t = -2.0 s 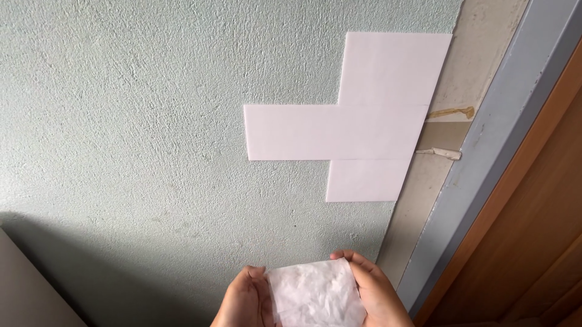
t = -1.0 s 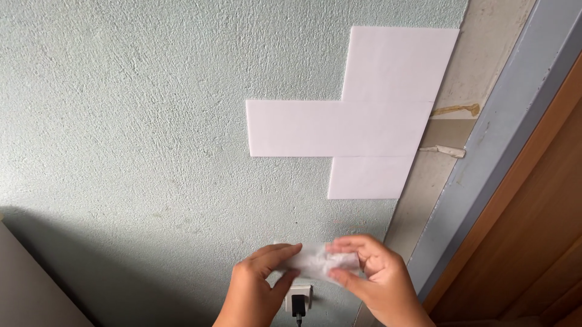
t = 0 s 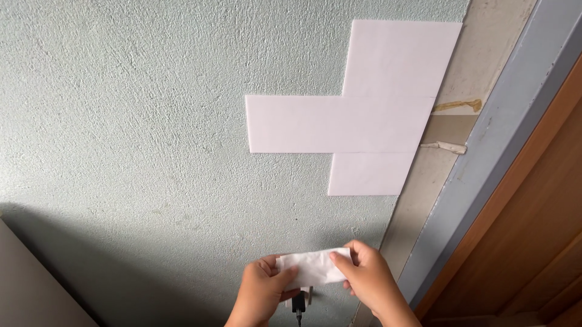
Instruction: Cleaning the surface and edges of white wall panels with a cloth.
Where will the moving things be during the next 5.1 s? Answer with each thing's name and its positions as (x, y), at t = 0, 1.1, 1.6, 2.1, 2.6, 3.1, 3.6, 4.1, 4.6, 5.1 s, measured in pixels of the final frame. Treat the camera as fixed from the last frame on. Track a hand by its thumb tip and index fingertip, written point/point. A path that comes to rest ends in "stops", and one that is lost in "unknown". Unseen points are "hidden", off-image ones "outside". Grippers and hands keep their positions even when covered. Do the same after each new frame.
white cloth wipe: (314, 267) (320, 274) (315, 275) (313, 276) (377, 202) (354, 165) (369, 165) (354, 163) (396, 160) (401, 162)
left hand: (295, 272)/(298, 267) (306, 265)/(313, 258) (293, 259)/(310, 252) (297, 270)/(308, 256) (333, 195)/(336, 173) (350, 117)/(356, 101) (352, 111)/(353, 97) (352, 114)/(354, 97) (352, 110)/(352, 95) (355, 108)/(354, 95)
right hand: (333, 259)/(333, 265) (320, 268)/(313, 256) (344, 259)/(319, 254) (321, 277)/(316, 274) (370, 212)/(370, 200) (357, 171)/(355, 156) (368, 161)/(367, 154) (356, 159)/(355, 153) (397, 154)/(392, 151) (390, 159)/(395, 153)

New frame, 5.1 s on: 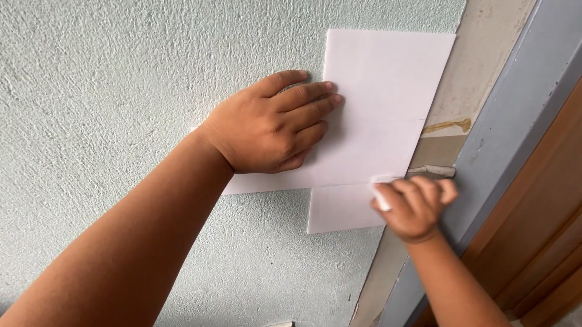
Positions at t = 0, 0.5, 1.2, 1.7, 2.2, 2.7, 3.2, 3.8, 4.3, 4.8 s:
white cloth wipe: (381, 192) (329, 198) (324, 195) (388, 193) (373, 190) (400, 214) (385, 214) (351, 207) (332, 197) (348, 194)
right hand: (369, 189)/(374, 181) (323, 191)/(326, 183) (323, 187)/(325, 183) (390, 180)/(386, 180) (369, 181)/(369, 178) (393, 213)/(404, 210) (392, 216)/(383, 210) (344, 205)/(346, 191) (335, 198)/(330, 185) (350, 189)/(350, 185)

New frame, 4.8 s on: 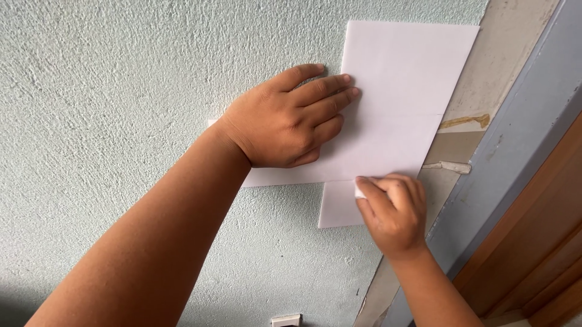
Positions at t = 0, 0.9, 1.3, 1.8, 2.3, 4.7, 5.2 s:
white cloth wipe: (360, 189) (378, 191) (361, 199) (431, 194) (347, 190) hidden hidden
right hand: (362, 184)/(362, 180) (377, 180)/(374, 179) (357, 186)/(366, 189) (422, 188)/(429, 199) (342, 183)/(349, 180) unknown

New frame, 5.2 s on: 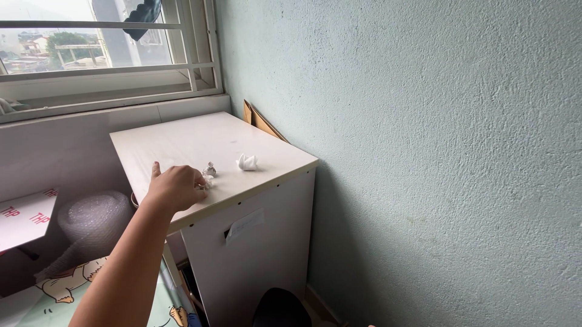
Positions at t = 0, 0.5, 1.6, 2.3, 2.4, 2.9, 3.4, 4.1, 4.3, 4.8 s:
crumpled paper ball with red print: (199, 185) (295, 196) outside outside outside outside outside outside outside (319, 247)
left hand: (205, 196)/(201, 187) (280, 182)/(296, 174) outside outside outside outside outside outside outside (319, 267)/(325, 249)

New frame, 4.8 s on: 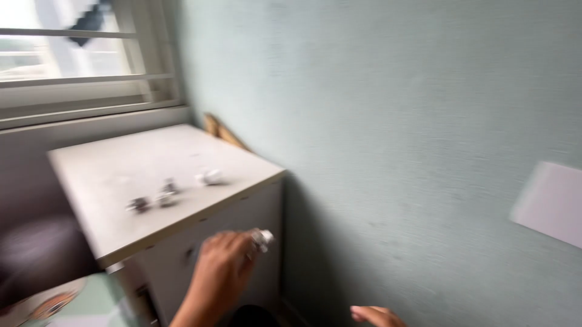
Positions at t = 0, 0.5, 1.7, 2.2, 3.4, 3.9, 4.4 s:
crumpled paper ball with red print: (261, 241) (94, 201) hidden hidden hidden hidden hidden
small white paper wad: (165, 199) (165, 199) hidden outside outside outside outside
left hand: (258, 259)/(262, 241) (94, 209)/(81, 204) (334, 310)/(341, 301) (570, 265)/outside (574, 258)/(571, 199) (578, 264)/(572, 199) unknown
right hand: (356, 326)/(350, 312) (324, 303)/(320, 288) (368, 313)/(365, 287) outside (571, 244)/outside outside outside

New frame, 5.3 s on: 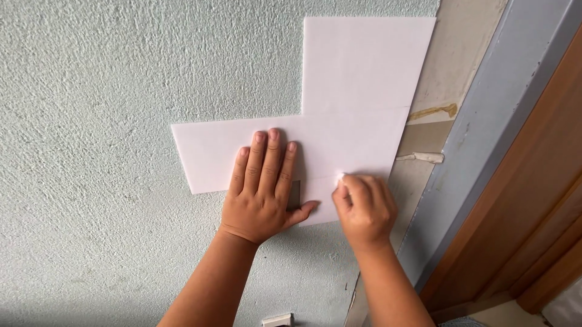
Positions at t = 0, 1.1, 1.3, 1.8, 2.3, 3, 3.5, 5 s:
small white paper wad: (341, 179) (337, 189) (389, 193) (308, 174) (416, 177) (316, 184) (407, 176) (316, 201)
left hand: (316, 198)/(293, 141) (321, 206)/(292, 141) (327, 206)/(294, 142) (320, 206)/(291, 143) (323, 207)/(290, 143) (318, 207)/(286, 144) (318, 208)/(284, 145) (316, 201)/(283, 142)
right hand: (343, 177)/(343, 178) (342, 191)/(337, 193) (385, 192)/(388, 187) (317, 174)/(315, 171) (412, 176)/(419, 172) (323, 183)/(321, 176) (405, 175)/(411, 173) (316, 201)/(317, 193)

